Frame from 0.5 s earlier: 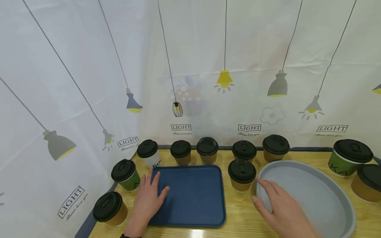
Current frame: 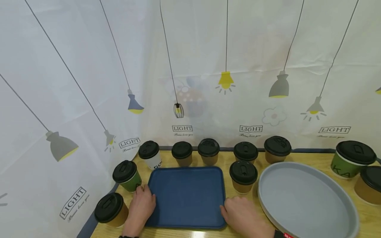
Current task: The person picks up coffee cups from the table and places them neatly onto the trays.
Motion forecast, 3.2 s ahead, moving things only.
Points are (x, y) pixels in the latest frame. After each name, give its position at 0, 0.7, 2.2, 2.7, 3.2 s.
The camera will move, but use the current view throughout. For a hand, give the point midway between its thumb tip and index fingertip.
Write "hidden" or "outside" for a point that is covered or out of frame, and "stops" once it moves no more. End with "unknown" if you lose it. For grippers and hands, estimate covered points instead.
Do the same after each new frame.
blue rectangular tray: (185, 197) (191, 200) stops
brown cup with black lid: (243, 177) (243, 177) (242, 176) (231, 166) (219, 169)
right hand: (224, 207) (236, 212) (240, 169) (230, 160) (218, 162)

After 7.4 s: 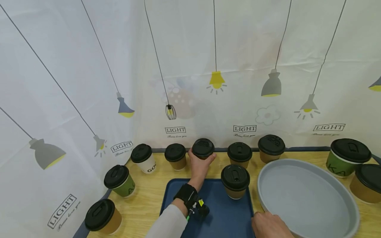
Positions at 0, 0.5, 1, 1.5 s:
brown cup with black lid: (203, 151) (203, 154) (203, 162) (202, 167)
left hand: (203, 148) (204, 149) (205, 157) (203, 162)

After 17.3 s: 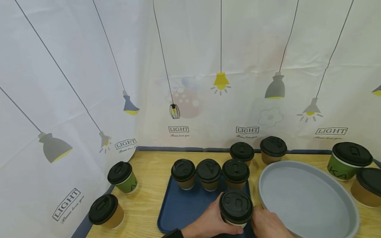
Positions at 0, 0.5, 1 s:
left hand: (237, 203) (236, 203) (229, 200)

